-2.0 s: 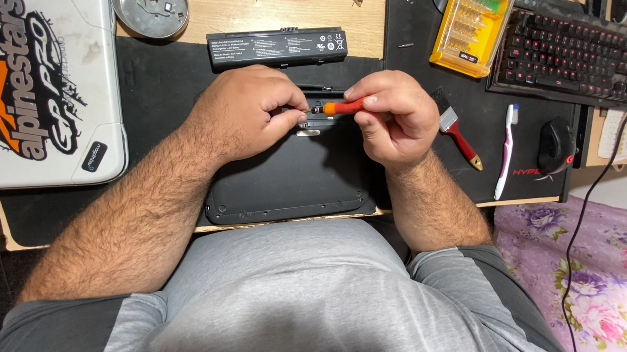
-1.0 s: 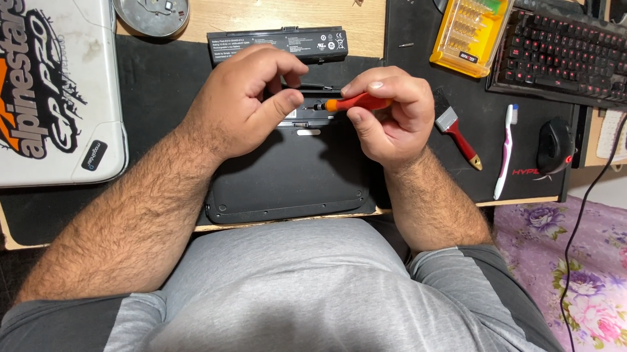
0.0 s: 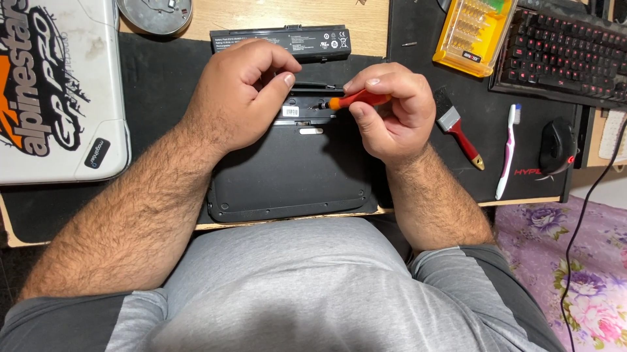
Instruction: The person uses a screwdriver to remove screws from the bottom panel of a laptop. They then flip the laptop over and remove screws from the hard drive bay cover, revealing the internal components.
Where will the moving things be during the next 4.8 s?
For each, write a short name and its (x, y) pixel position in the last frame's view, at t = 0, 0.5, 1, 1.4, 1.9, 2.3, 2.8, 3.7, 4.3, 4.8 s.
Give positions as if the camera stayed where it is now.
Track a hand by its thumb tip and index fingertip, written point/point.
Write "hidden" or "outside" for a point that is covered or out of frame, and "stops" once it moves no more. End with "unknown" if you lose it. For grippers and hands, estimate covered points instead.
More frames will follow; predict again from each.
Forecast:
red and orange screwdriver: (350, 100) (351, 93) (363, 85) (358, 90) (356, 90) (353, 90) (350, 91) (362, 84) (357, 98) (354, 83)
left hand: (288, 75)/(294, 72) (283, 68)/(292, 65) (284, 71)/(292, 66) (282, 67)/(290, 62) (284, 70)/(292, 66) (287, 74)/(293, 71) (296, 90)/(297, 86) (345, 102)/(339, 93) (347, 104)/(346, 88) (344, 101)/(348, 89)
right hand: (355, 103)/(370, 87) (353, 96)/(367, 82) (367, 82)/(378, 73) (362, 82)/(371, 77) (351, 83)/(359, 79) (343, 88)/(349, 78) (343, 97)/(364, 87) (351, 100)/(378, 102) (350, 116)/(376, 113) (348, 98)/(369, 102)

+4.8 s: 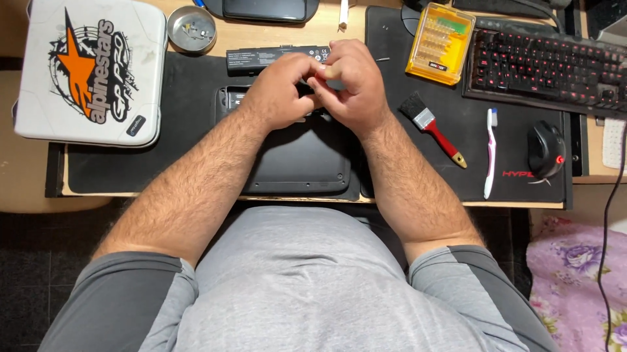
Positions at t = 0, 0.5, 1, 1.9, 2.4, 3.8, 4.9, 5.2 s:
red and orange screwdriver: (321, 71) (322, 74) (318, 76) (323, 75) (326, 69) (433, 20) (400, 25) (330, 62)
left hand: (320, 92)/(324, 83) (322, 94)/(327, 81) (316, 90)/(321, 81) (313, 89)/(314, 85) (320, 88)/(325, 76) (283, 100)/(280, 84) (280, 93)/(281, 72) (286, 90)/(285, 61)
right hand: (312, 77)/(327, 79) (303, 78)/(326, 80) (299, 81)/(323, 78) (307, 76)/(329, 77) (311, 74)/(329, 73) (429, 16)/(440, 15) (412, 20)/(420, 16) (347, 50)/(360, 45)

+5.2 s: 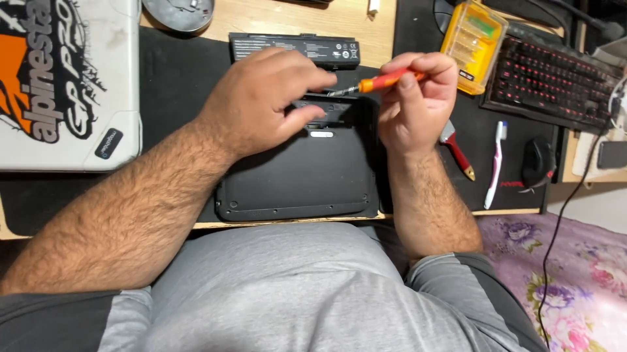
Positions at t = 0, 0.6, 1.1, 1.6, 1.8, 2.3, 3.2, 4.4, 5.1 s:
red and orange screwdriver: (380, 82) (372, 90) (373, 90) (371, 96) (372, 97) (370, 100) (359, 110) (331, 99) (325, 100)
left hand: (325, 112)/(332, 80) (327, 102)/(325, 102) (327, 102)/(324, 102) (328, 109)/(316, 105) (326, 109)/(317, 106) (315, 107)/(314, 108) (313, 107)/(314, 107) (277, 87)/(296, 83) (280, 89)/(295, 87)
right hand: (407, 74)/(420, 68) (397, 83)/(410, 74) (395, 82)/(410, 74) (392, 93)/(411, 86) (394, 98)/(412, 90) (389, 104)/(406, 96) (372, 120)/(389, 97) (337, 103)/(341, 88) (322, 109)/(337, 92)

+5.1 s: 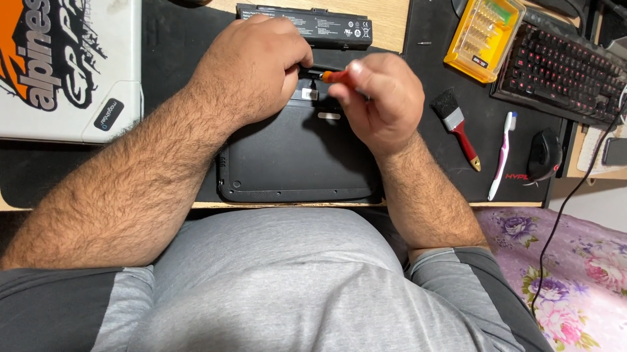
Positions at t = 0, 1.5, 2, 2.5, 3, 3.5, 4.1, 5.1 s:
red and orange screwdriver: (338, 77) (375, 61) (411, 53) (303, 67) (292, 64) (280, 66) (298, 60) (292, 57)
left hand: (289, 66)/(305, 64) (281, 52)/(295, 48) (270, 57)/(293, 52) (243, 64)/(264, 55) (246, 66)/(264, 57) (289, 83)/(280, 53) (300, 66)/(296, 60) (306, 77)/(294, 61)
right hand: (334, 87)/(352, 68) (384, 67)/(410, 50) (430, 54)/(461, 42) (305, 79)/(319, 63) (294, 72)/(308, 61) (290, 71)/(277, 49) (300, 67)/(305, 47) (286, 62)/(309, 55)

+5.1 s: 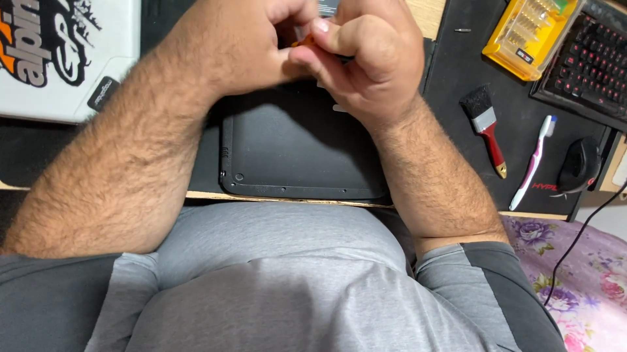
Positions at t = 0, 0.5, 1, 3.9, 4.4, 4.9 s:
left hand: (323, 65)/(310, 45) (308, 56)/(309, 52) (290, 45)/(303, 40) unknown
right hand: (300, 50)/(327, 42) (300, 53)/(315, 31) (309, 44)/(313, 32) unknown

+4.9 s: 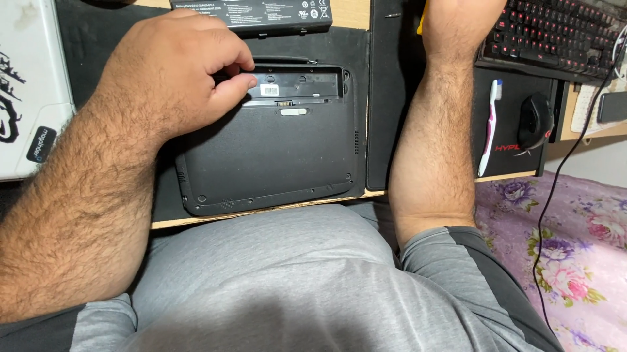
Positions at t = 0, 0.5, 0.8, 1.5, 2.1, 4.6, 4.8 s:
red and orange screwdriver: hidden (383, 1) (341, 34) (337, 39) (335, 42) (348, 196) (342, 195)
left hand: (252, 78)/(242, 72) (281, 77)/(281, 42) (286, 79)/(282, 61) (274, 58)/(275, 61) (272, 55)/(272, 56) (227, 100)/(208, 101) (218, 108)/(200, 108)
right hand: outside/(470, 1) outside (371, 24)/(386, 6) (363, 28)/(383, 12) (362, 38)/(383, 25) (353, 208)/(364, 196) (347, 207)/(358, 195)

